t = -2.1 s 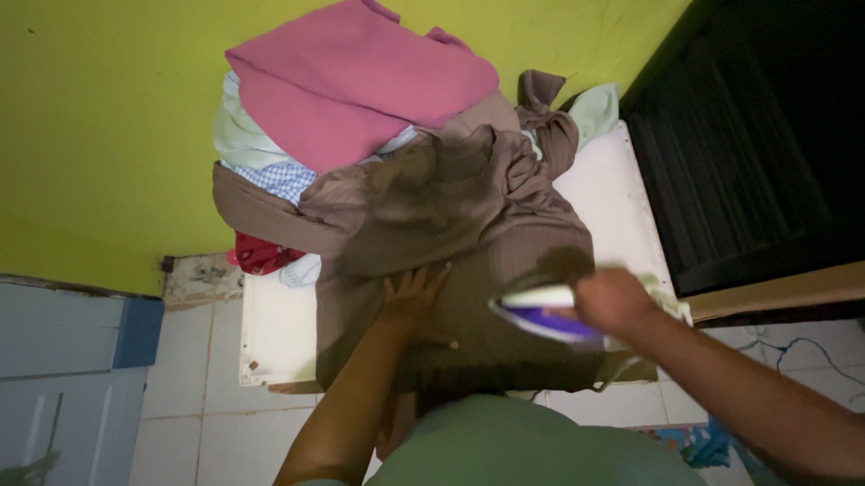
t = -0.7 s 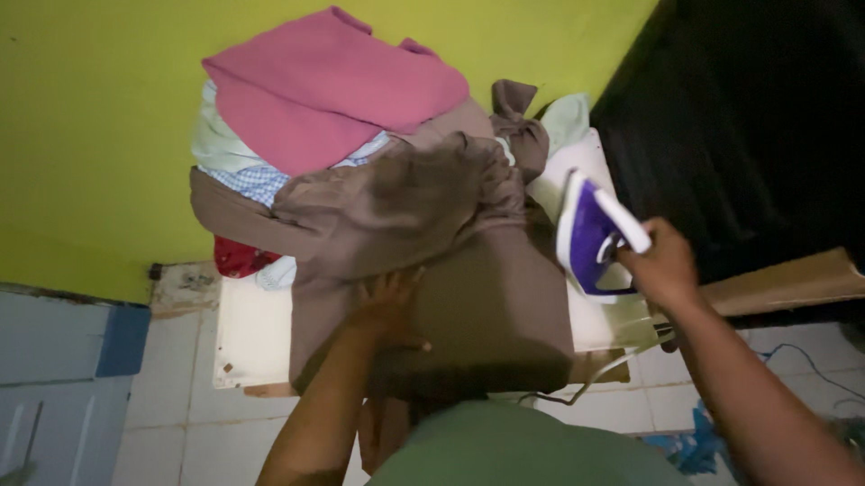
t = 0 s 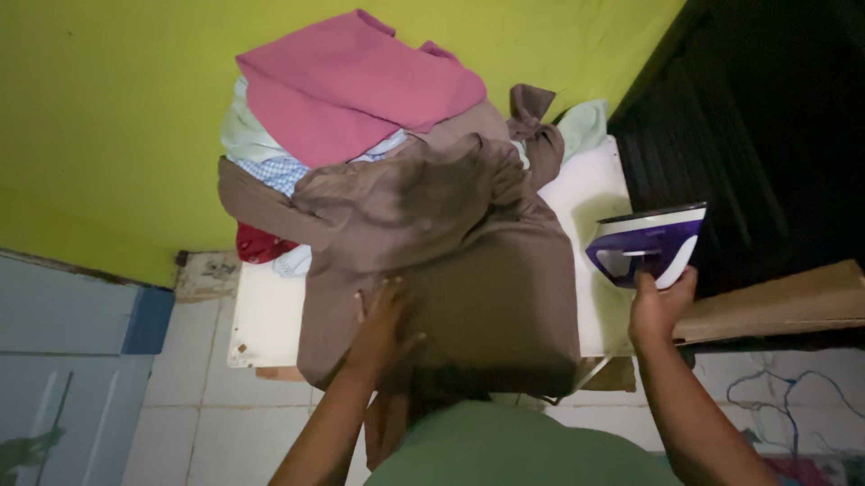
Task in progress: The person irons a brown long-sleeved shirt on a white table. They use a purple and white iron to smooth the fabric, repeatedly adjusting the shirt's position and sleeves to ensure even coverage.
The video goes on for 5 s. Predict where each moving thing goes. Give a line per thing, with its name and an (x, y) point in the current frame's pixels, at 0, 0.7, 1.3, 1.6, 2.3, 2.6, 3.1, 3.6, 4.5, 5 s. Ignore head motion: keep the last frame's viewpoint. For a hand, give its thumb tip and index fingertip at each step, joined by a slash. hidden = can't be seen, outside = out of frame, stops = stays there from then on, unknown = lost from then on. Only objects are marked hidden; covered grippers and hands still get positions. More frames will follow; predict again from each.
purple and white iron: (647, 246) (631, 252) (631, 252) (631, 252) (631, 252) (631, 252) (631, 252) (622, 226) (326, 355) (324, 363)
brown long-sleeved shirt: (439, 263) (435, 270) (443, 305) (442, 300) (442, 290) (444, 288) (445, 298) (445, 298) (385, 301) (308, 324)
left hand: (419, 338)/(410, 288) (317, 363)/(324, 333) (323, 377)/(315, 353) (390, 296)/(365, 256) (377, 275)/(375, 259) (415, 330)/(411, 294) (408, 330)/(375, 286) (323, 344)/(304, 333) (305, 362)/(294, 354) (289, 378)/(289, 308)
right hand: (644, 271)/(672, 266) (580, 353)/(577, 322) (576, 395)/(578, 371) (497, 268)/(526, 231) (500, 263)/(527, 219) (488, 312)/(504, 266) (592, 311)/(614, 303) (637, 262)/(651, 259) (340, 331)/(350, 324) (341, 346)/(363, 330)

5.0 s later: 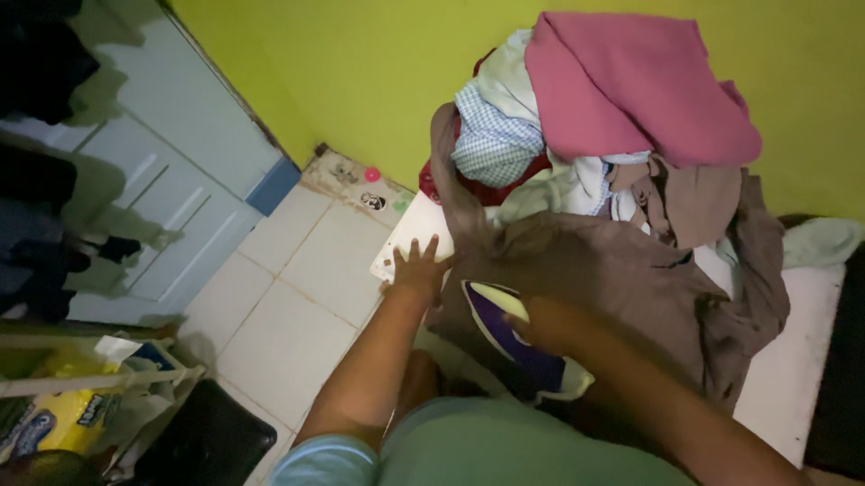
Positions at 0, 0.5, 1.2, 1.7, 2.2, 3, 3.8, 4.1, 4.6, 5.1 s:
purple and white iron: (523, 337) (522, 329) (522, 324) (520, 335) (553, 356) (682, 379) (509, 334) (526, 334) (590, 352) (599, 360)
brown long-sleeved shirt: (601, 308) (601, 308) (601, 308) (601, 308) (601, 308) (601, 308) (601, 308) (601, 308) (601, 308) (610, 327)
left hand: (434, 315)/(462, 254) (437, 313)/(462, 251) (440, 310)/(463, 249) (441, 311)/(463, 250) (446, 312)/(467, 250) (444, 313)/(467, 252) (442, 312)/(464, 252) (443, 314)/(465, 254) (442, 314)/(465, 254) (455, 306)/(464, 250)
right hand: (504, 319)/(523, 314) (507, 310)/(528, 312) (509, 309)/(524, 306) (502, 317)/(516, 307) (538, 334)/(549, 305) (683, 358)/(680, 359) (496, 316)/(501, 291) (513, 313)/(528, 305) (584, 327)/(601, 328) (739, 391)/(740, 385)

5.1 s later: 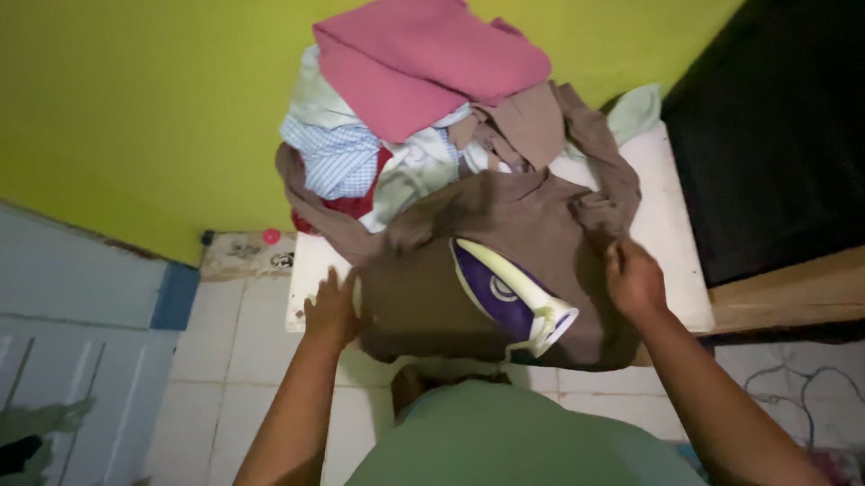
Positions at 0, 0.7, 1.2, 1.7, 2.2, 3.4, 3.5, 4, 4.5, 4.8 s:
purple and white iron: (511, 293) (503, 293) (557, 315) (601, 304) (612, 265) (454, 299) (460, 301) (445, 290) (443, 286) (440, 313)
left hand: (372, 318)/(353, 265) (445, 299)/(432, 262) (450, 301)/(436, 263) (451, 300)/(436, 261) (448, 297)/(432, 263) (365, 337)/(364, 281) stops
right hand: (614, 256)/(614, 251) (505, 273)/(511, 280) (563, 296)/(563, 288) (614, 286)/(612, 278) (618, 238)/(620, 258) (446, 304)/(445, 282) (447, 305)/(450, 284) (411, 295)/(450, 287) (402, 288)/(437, 273) (400, 321)/(431, 296)

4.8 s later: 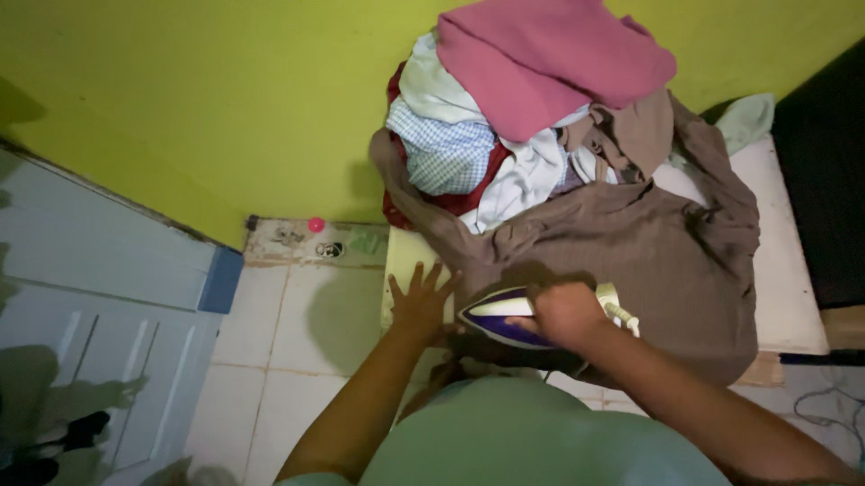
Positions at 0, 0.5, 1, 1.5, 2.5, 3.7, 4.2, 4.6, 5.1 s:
purple and white iron: (532, 317) (541, 317) (570, 316) (628, 317) (765, 319) (751, 303) (740, 271) (709, 267) (712, 269)
left hand: (463, 334)/(459, 272) (461, 335)/(459, 273) (461, 334)/(459, 272) (462, 335)/(459, 271) (525, 303)/(522, 268) (598, 321)/(588, 272) (601, 313)/(584, 268) (621, 315)/(607, 264) (623, 316)/(611, 264)
right hand: (510, 323)/(539, 301) (520, 327)/(547, 302) (552, 326)/(582, 307) (614, 324)/(646, 309) (770, 312)/(761, 302) (756, 288)/(748, 252) (744, 245)/(727, 217) (711, 244)/(704, 213) (708, 239)/(707, 208)

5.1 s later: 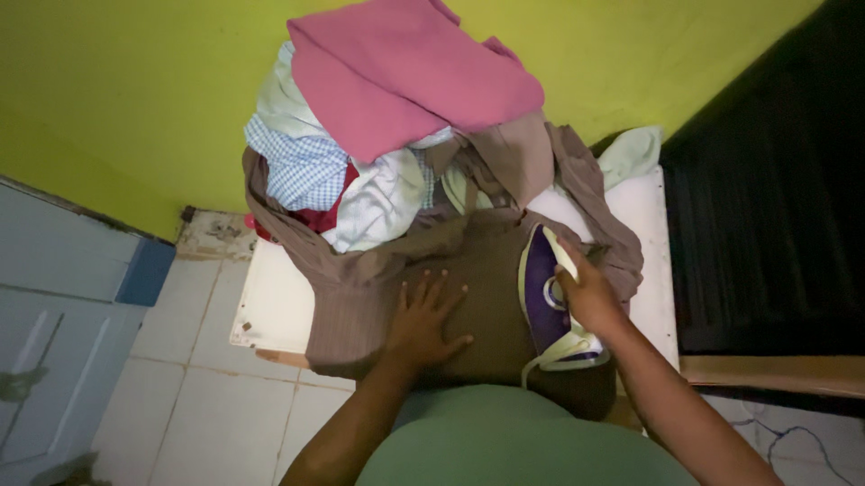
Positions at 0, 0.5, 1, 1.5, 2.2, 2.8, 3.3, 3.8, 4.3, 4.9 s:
purple and white iron: (558, 297) (564, 291) (573, 280) (542, 321) (383, 335) (376, 327) (375, 331) (412, 337) (509, 352) (419, 315)
brown long-sleeved shirt: (470, 300) (470, 300) (470, 300) (465, 314) (454, 317) (446, 318) stops
left hand: (471, 342)/(465, 287) (470, 342)/(465, 287) (467, 341)/(461, 288) (351, 298)/(334, 256) (332, 247)/(330, 241) (316, 359)/(315, 286) (311, 365)/(319, 287) (312, 361)/(319, 281) (316, 360)/(316, 281) (314, 356)/(311, 286)
right hand: (554, 266)/(559, 233) (560, 264)/(562, 231) (572, 247)/(591, 219) (565, 336)/(549, 300) (367, 348)/(396, 320) (351, 344)/(386, 321) (346, 339)/(383, 321) (382, 346)/(424, 336) (487, 351)/(536, 369) (387, 309)/(424, 300)

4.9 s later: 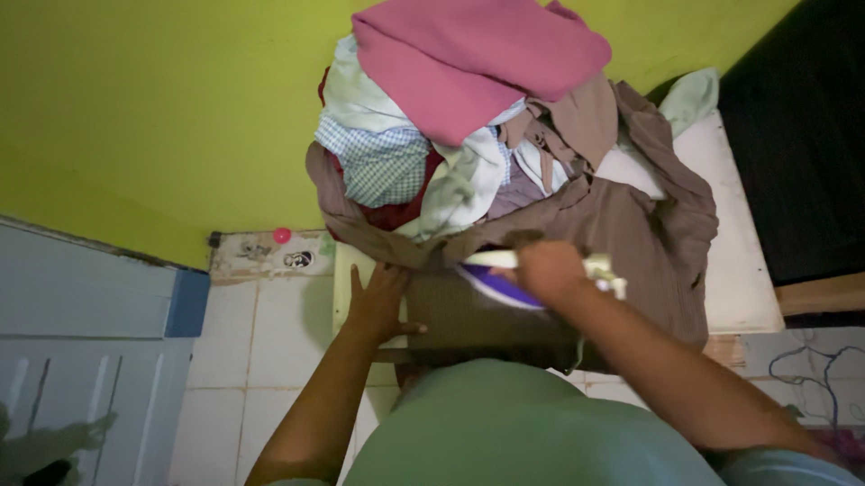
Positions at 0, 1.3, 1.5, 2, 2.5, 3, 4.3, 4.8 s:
purple and white iron: (526, 278) (625, 249) (635, 279) (659, 251) (705, 275) (663, 253) (581, 250) (544, 277)
brown long-sleeved shirt: (561, 277) (546, 265) (544, 266) (544, 266) (581, 282) (570, 276) (556, 294) (553, 289)
left hand: (423, 335)/(406, 269) (468, 314)/(459, 278) (510, 323)/(500, 265) (513, 327)/(497, 266) (503, 270)/(504, 230) (481, 217)/(476, 186) (468, 312)/(438, 260) (468, 313)/(430, 262)
right hand: (494, 276)/(524, 264) (631, 215)/(634, 191) (642, 253)/(646, 224) (662, 222)/(669, 194) (697, 262)/(705, 220) (697, 271)/(684, 238) (551, 241)/(553, 212) (520, 285)/(544, 261)

